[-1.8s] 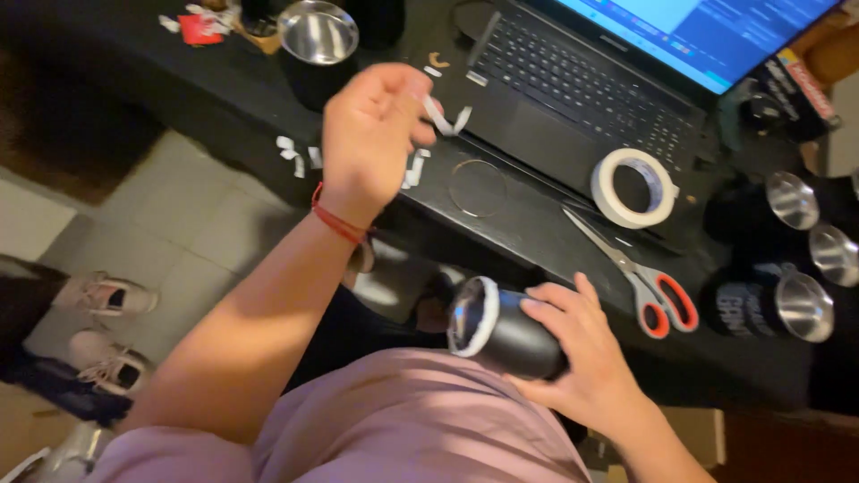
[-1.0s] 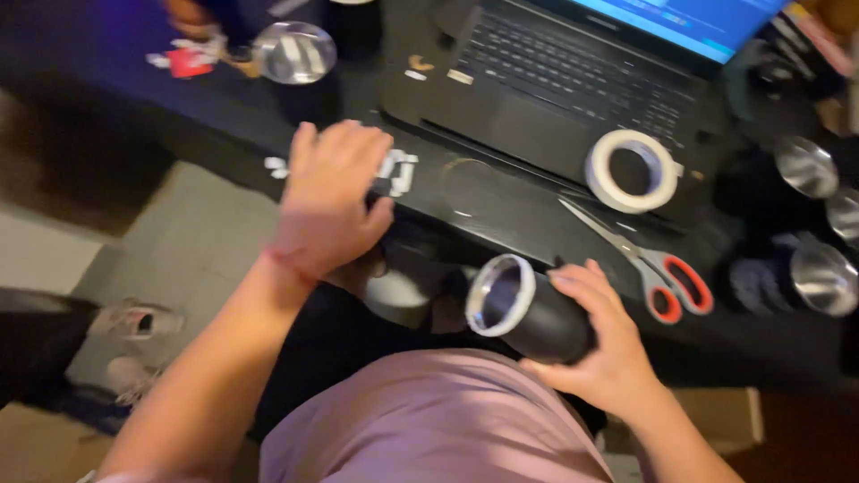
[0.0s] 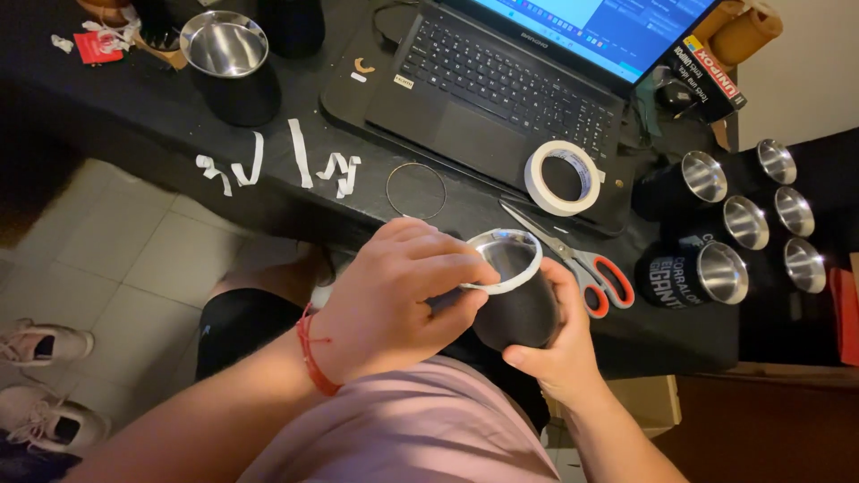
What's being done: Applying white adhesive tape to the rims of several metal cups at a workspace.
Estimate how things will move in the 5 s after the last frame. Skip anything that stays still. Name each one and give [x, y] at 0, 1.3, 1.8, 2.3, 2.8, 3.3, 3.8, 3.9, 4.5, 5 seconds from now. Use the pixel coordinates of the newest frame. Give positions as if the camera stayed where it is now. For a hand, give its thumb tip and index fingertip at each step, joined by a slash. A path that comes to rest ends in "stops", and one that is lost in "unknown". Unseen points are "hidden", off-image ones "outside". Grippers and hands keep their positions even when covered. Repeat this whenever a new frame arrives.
black metal cup with steel rim: [513, 291] [509, 285] [565, 310] [502, 404] [436, 342] [425, 316] [450, 303] [453, 297] [484, 263] [475, 289]
long white tape strip: [510, 283] [492, 290] [460, 248] [339, 273] hidden [73, 226] [66, 291] [72, 275] outside [38, 191]
curled white tape strip: hidden hidden hidden hidden hidden hidden hidden hidden [465, 236] [454, 266]
left hand: [481, 288]/[486, 289] [454, 287]/[431, 295] [379, 243]/[357, 252] [267, 194]/[258, 203] [23, 107]/[21, 70] [48, 204]/outside outside outside outside [75, 135]/[116, 96]
right hand: [507, 352]/[529, 263] [498, 345]/[552, 266] [622, 345]/[529, 279] [542, 348]/[447, 339] [470, 310]/[420, 332] [455, 299]/[403, 306] [487, 285]/[433, 295] [491, 281]/[437, 276] [538, 251]/[466, 256] [521, 278]/[464, 262]

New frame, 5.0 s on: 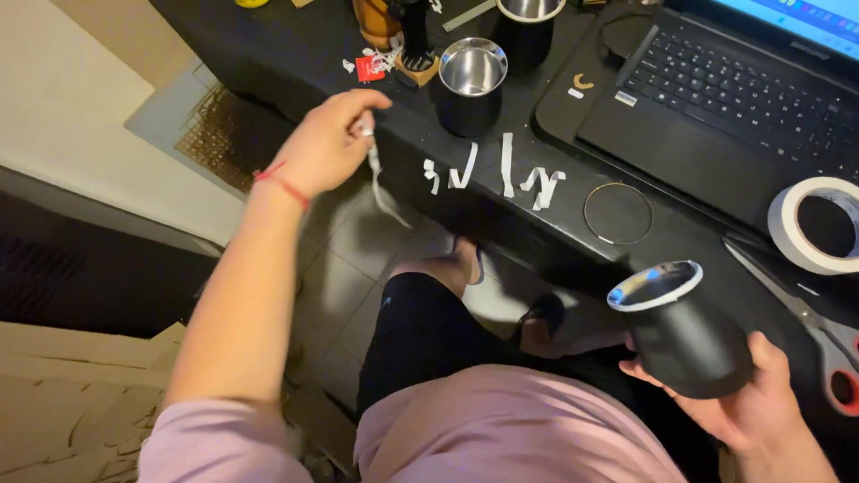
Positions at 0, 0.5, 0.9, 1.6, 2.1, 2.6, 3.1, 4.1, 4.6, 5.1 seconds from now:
black metal cup with steel rim: [680, 331] [692, 341] [657, 334] [661, 357] [659, 348] [702, 346] [705, 357] [713, 382] [730, 394] [729, 412]
long white tape strip: [377, 181] [381, 173] [386, 167] [408, 170] stops
curled white tape strip: [658, 301] [668, 307] [635, 306] [655, 336] [664, 323] [720, 339] [729, 347] [702, 417] [657, 382] [652, 330]
left hand: [358, 135]/[386, 107] [401, 114]/[403, 70] [408, 101]/[386, 65] [377, 128]/[359, 99] [639, 350]/[649, 323] [675, 318]/[666, 321] [663, 314]/[664, 308] [677, 379]/[663, 372] [578, 326]/[627, 282] [619, 291]/[630, 299]
right hand: [757, 336]/[668, 298] [763, 342]/[671, 315] [726, 339]/[643, 307] [762, 385]/[664, 340] [756, 373]/[683, 302] [720, 430]/[701, 308] [723, 433]/[707, 322] [712, 462]/[781, 358] [727, 477]/[814, 370] outside/[717, 344]

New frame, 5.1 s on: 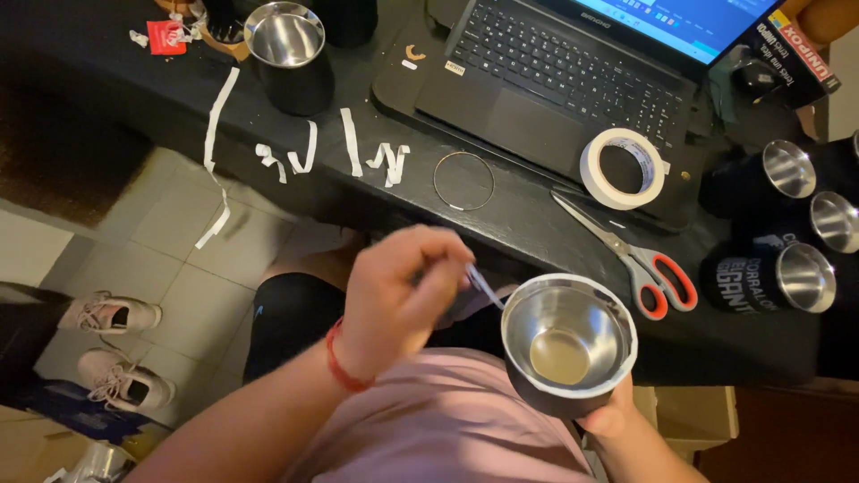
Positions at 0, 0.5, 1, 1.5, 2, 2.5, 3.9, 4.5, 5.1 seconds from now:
black metal cup with steel rim: [568, 346] [516, 379] [504, 313] [592, 249] [549, 198] hidden [552, 193] stops
curled white tape strip: [489, 291] [473, 249] [406, 214] [334, 231] [295, 231] [394, 250] [494, 339] [536, 362] [522, 336]
left hand: [456, 259]/[467, 266] [435, 171]/[450, 168] [323, 156]/[324, 138] [206, 74]/[216, 48] [236, 121]/[263, 99] [384, 251]/[365, 171] [351, 415]/[384, 368] [143, 124]/[154, 119] [145, 48]/outside
right hand: [562, 418]/[549, 290] [583, 407]/[496, 330] [538, 338]/[504, 286] [594, 305]/[568, 236] [514, 232]/[585, 169] [511, 236]/[422, 211] [454, 274]/[452, 289] [539, 300]/[527, 301] [520, 290]/[510, 296]

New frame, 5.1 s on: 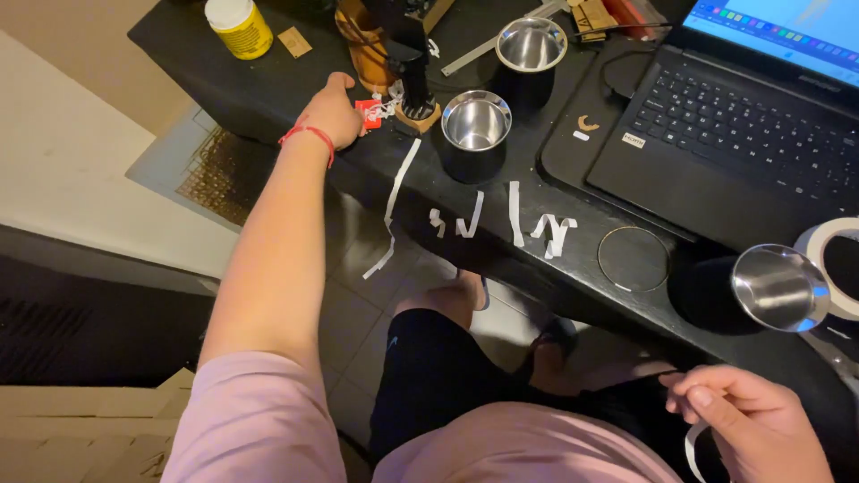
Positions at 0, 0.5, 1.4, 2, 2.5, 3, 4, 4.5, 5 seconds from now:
black metal cup with steel rim: [474, 136] [474, 136] [474, 136] [474, 136] [567, 169] [676, 252] [683, 267] stops
curled white tape strip: [693, 449] [680, 444] [637, 389] [712, 424] [754, 452] [748, 465] [751, 467] [763, 469] [734, 459]
left hand: [352, 124]/[350, 84] [365, 120]/[327, 83] [562, 351]/[563, 333] [494, 172]/[426, 97] [542, 223]/[555, 130] [641, 279]/[710, 224] [651, 287]/[720, 240] [637, 283]/[724, 254] [644, 304]/[725, 244]
right hand: [693, 394]/[678, 396] [676, 381]/[660, 382] [617, 382]/[662, 312] [693, 413]/[691, 416] [736, 437]/[727, 442] [730, 452]/[721, 455] [736, 458]/[728, 460] [743, 456]/[741, 459] [734, 447]/[735, 447]

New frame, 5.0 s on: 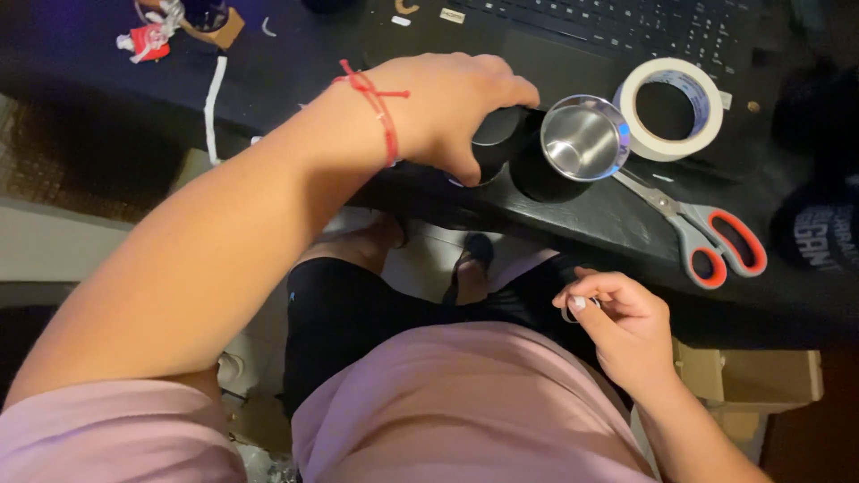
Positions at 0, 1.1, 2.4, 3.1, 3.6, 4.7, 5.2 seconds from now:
black metal cup with steel rim: [570, 149] [570, 149] [570, 149] [570, 149] [589, 160] outside outside
black metal cup with steel rim: [494, 137] [472, 121] [453, 108] [431, 334] [401, 337] hidden hidden
curled white tape strip: [573, 309] [570, 309] [481, 230] [588, 302] [601, 209] outside outside
left hand: [470, 184]/[535, 104] [460, 160]/[506, 76] [443, 155]/[477, 61] [362, 301]/[444, 280] [345, 304]/[416, 290] unknown
right hand: [572, 298]/[573, 298] [570, 299]/[570, 295] [495, 231]/[487, 228] [574, 291]/[570, 299] [615, 214]/[607, 211] outside outside

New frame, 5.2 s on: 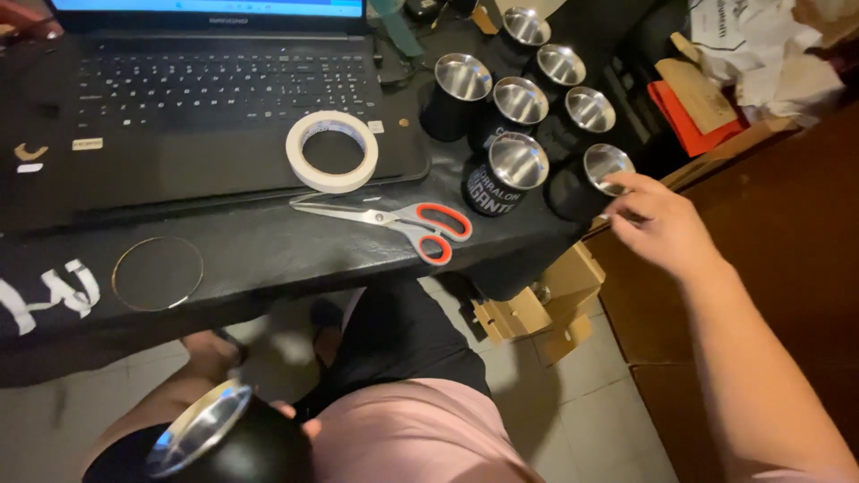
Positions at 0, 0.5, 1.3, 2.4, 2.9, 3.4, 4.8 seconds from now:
black metal cup with steel rim: [591, 182] [558, 229] stops
black metal cup with steel rim: hidden [263, 457] outside outside outside outside outside
curled white tape strip: [605, 216] [535, 291] outside outside outside outside outside
right hand: [614, 218]/[612, 217] [505, 303]/[501, 303] outside/[203, 464] outside/[244, 469] outside outside outside

